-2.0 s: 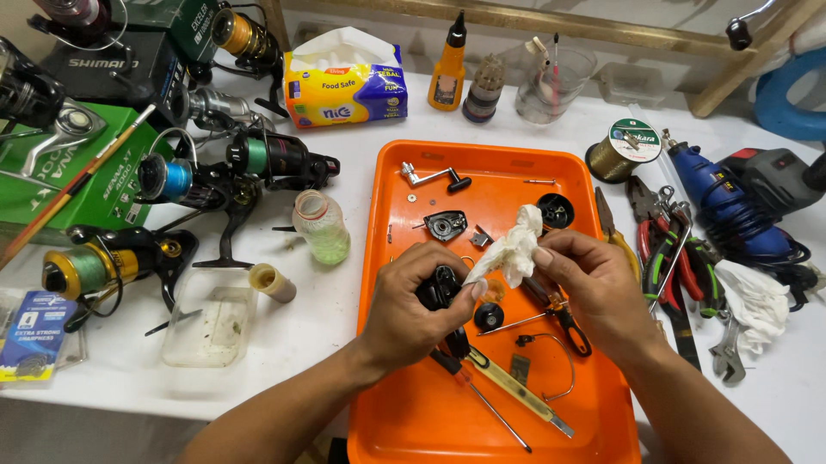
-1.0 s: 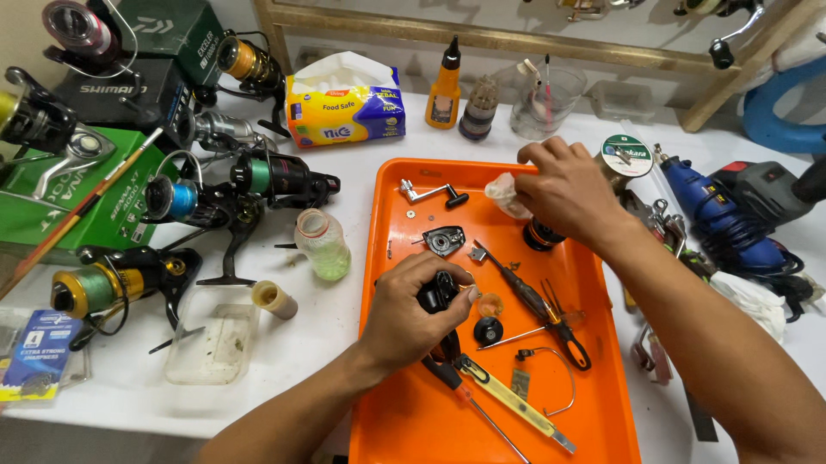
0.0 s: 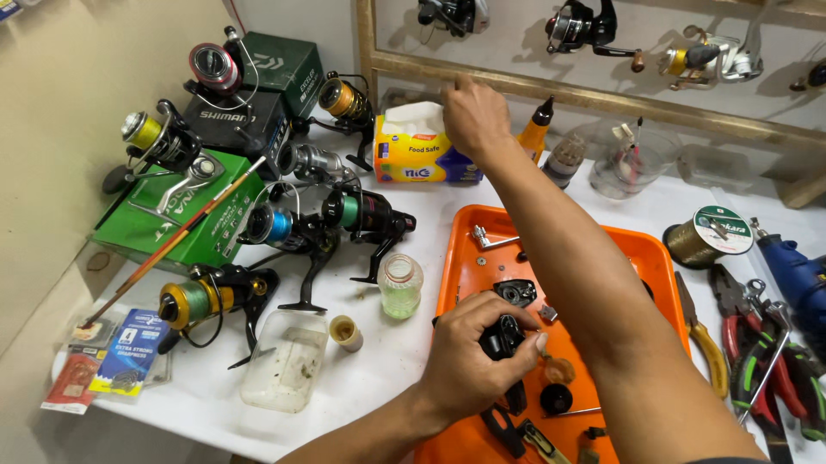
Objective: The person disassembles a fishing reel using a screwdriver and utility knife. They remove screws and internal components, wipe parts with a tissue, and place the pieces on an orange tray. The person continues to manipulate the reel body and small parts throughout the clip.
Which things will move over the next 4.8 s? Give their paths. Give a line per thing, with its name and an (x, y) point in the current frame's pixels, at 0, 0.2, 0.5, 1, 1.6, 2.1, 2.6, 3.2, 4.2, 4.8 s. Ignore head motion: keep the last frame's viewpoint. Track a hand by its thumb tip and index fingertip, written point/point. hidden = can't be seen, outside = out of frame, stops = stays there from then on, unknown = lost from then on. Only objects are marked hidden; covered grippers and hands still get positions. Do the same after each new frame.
black fishing reel body: (503, 343) (501, 344) (495, 354) outside (548, 410) (547, 397) (545, 393) (545, 391) (523, 376) (541, 397)
clean white tissue sheet: (419, 117) (429, 92) (690, 209) outside (649, 451) (630, 432) (617, 428) (602, 438) (619, 435) (588, 449)
left hand: (542, 335)/(533, 328) (541, 336)/(534, 327) (545, 349)/(531, 290) outside/(629, 435) outside/(577, 345) outside/(569, 335) (596, 463)/(567, 337) outside/(558, 332) outside/(525, 295) outside/(561, 331)
right hand: (455, 103)/(454, 103) (469, 60)/(467, 63) (668, 154)/(658, 156) (620, 446)/(620, 381) (599, 407)/(595, 396) (579, 409)/(588, 395) (577, 403)/(581, 387) (560, 386)/(563, 391) (596, 404)/(590, 395) (568, 438)/(557, 426)

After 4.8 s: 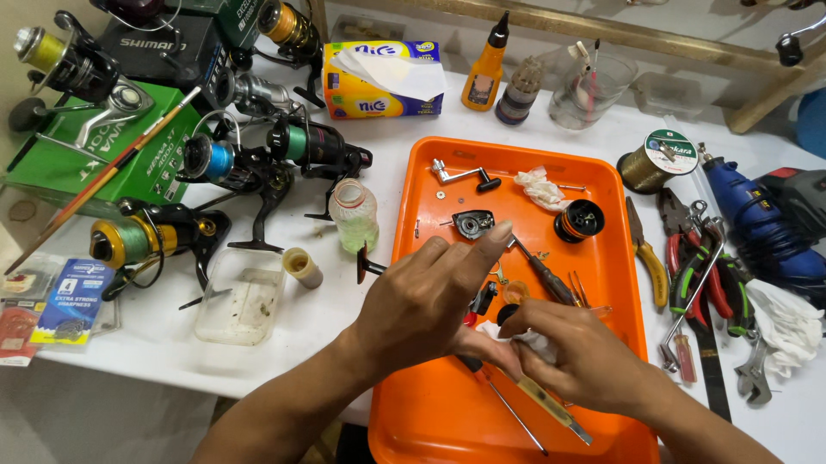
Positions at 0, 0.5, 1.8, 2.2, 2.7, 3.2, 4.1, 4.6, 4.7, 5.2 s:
black fishing reel body: (480, 299) (469, 295) (456, 367) (470, 320) (485, 300) (456, 301) (492, 338) (514, 375) (514, 377) (545, 328)
clean white tissue sheet: (523, 340) (523, 335) (515, 320) (514, 293) (530, 327) (614, 341) (596, 395) stops
left hand: (524, 371)/(497, 232) (507, 398)/(482, 220) (496, 358)/(526, 255) (514, 372)/(480, 210) (539, 365)/(488, 237) (468, 282)/(472, 197) (461, 390)/(530, 248) outside/(562, 324) outside/(557, 327) (553, 378)/(545, 277)
right hand: (515, 347)/(506, 338) (517, 330)/(513, 324) (511, 362)/(513, 354) (500, 316)/(503, 307) (498, 305)/(499, 304) (599, 302)/(594, 312) (529, 348)/(531, 306) (528, 378)/(510, 354) (529, 380)/(512, 355) (557, 354)/(556, 325)

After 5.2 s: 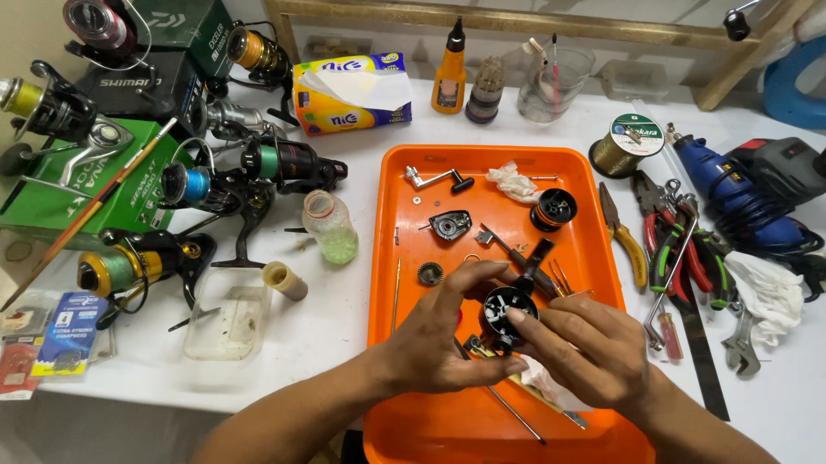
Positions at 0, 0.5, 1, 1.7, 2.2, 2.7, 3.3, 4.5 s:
black fishing reel body: (507, 316) (461, 317) (443, 314) (455, 267) (419, 249) (439, 264) (443, 257) (434, 250)
black and orange screwdriver with gold collar: hidden hidden hidden hidden (581, 319) (586, 297) (539, 277) (524, 271)
left hand: (519, 364)/(501, 267) (440, 269)/(475, 247) (432, 265)/(470, 242) (468, 269)/(454, 210) (423, 247)/(428, 193) (444, 257)/(453, 218) (465, 271)/(451, 221) (459, 266)/(435, 212)
right hand: (521, 339)/(517, 312) (531, 308)/(549, 248) (516, 330)/(501, 301) (535, 276)/(527, 239) (571, 287)/(580, 284) (577, 303)/(589, 291) (529, 284)/(531, 266) (520, 276)/(522, 256)

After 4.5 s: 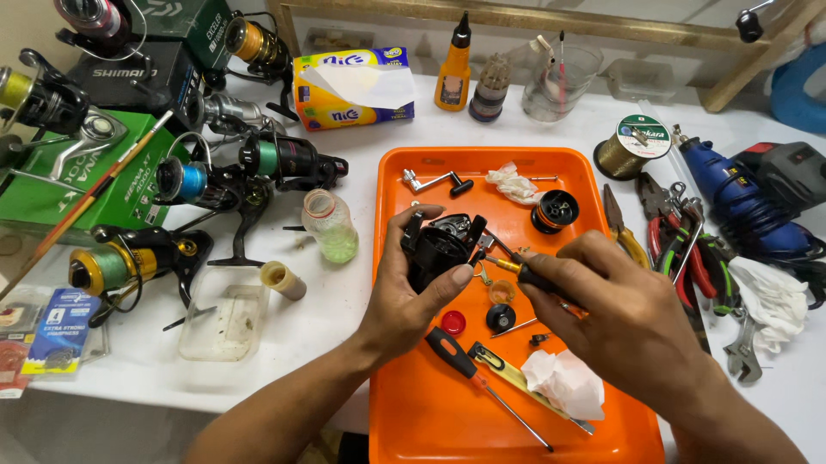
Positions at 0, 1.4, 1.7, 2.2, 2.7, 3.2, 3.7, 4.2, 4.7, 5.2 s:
black fishing reel body: (439, 254) (421, 253) (428, 260) (435, 255) (432, 254) (437, 257) (441, 260) (445, 267) stops
black and orange screwdriver with gold collar: (532, 277) (534, 264) (544, 274) (533, 278) (554, 272) (555, 281) (538, 285) (531, 272) (533, 258) (531, 278)
left hand: (465, 271)/(441, 214) (435, 249)/(426, 206) (430, 248)/(444, 214) (454, 262)/(441, 215) (454, 262)/(439, 212) (448, 256)/(444, 219) (462, 267)/(447, 226) (455, 263)/(447, 237) (452, 256)/(446, 238) (442, 260)/(454, 232)
right hand: (527, 282)/(530, 262) (527, 274)/(518, 267) (519, 282)/(525, 259) (518, 281)/(528, 258) (538, 286)/(526, 264) (535, 290)/(532, 258) (525, 291)/(521, 258) (526, 274)/(526, 252) (530, 263)/(541, 251) (533, 283)/(533, 262)

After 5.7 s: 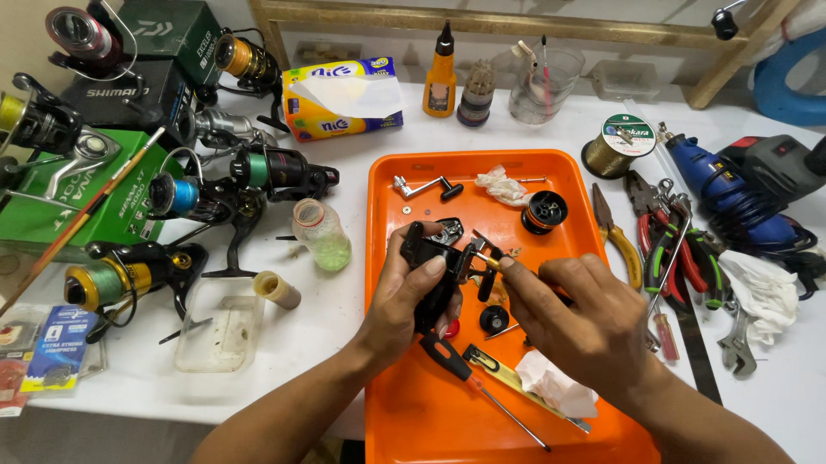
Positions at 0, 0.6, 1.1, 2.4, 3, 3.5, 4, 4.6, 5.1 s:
black fishing reel body: (435, 272) (434, 278) (437, 274) (441, 266) (437, 269) (437, 273) (427, 257) (435, 280) (441, 272)
black and orange screwdriver with gold collar: (503, 268) (539, 286) (534, 288) (528, 278) (511, 280) (534, 291) (537, 274) (531, 292) (541, 291)
left hand: (439, 262)/(440, 240) (428, 258)/(443, 239) (440, 272)/(445, 238) (449, 275)/(447, 239) (448, 271)/(446, 242) (450, 291)/(439, 228) (435, 276)/(416, 227) (430, 271)/(449, 238) (449, 282)/(451, 240)
right hand: (507, 276)/(506, 262) (521, 287)/(521, 265) (515, 293)/(512, 269) (524, 282)/(524, 262) (514, 284)/(515, 273) (527, 291)/(511, 285) (542, 262)/(514, 252) (514, 303)/(508, 277) (525, 300)/(518, 279)

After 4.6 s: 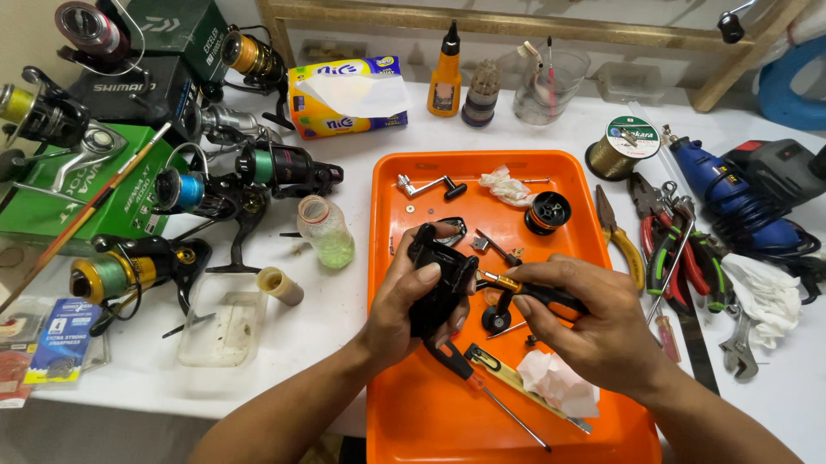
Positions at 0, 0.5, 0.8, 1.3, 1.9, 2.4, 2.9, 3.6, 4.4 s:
black fishing reel body: (440, 278) (446, 271) (445, 268) (439, 270) (445, 267) (433, 272) (435, 289) (426, 267) (419, 266)
black and orange screwdriver with gold collar: (536, 291) (545, 290) (545, 287) (540, 286) (536, 284) (588, 259) (575, 241) (573, 234) hidden
slim dark brown-handled tool: (510, 259) (510, 259) (510, 259) (510, 259) (510, 259) (510, 259) (510, 259) (510, 259) (508, 277)
left hand: (435, 269)/(454, 237) (455, 280)/(456, 239) (455, 283)/(450, 238) (440, 266)/(442, 239) (464, 285)/(441, 251) (437, 268)/(437, 241) (425, 258)/(465, 230) (422, 258)/(442, 219) (386, 229)/(431, 221)
right hand: (519, 302)/(513, 276) (530, 300)/(522, 279) (532, 296)/(520, 279) (519, 294)/(520, 271) (520, 288)/(522, 265) (573, 255)/(582, 235) (568, 240)/(564, 228) (562, 246)/(572, 230) (544, 273)/(545, 266)

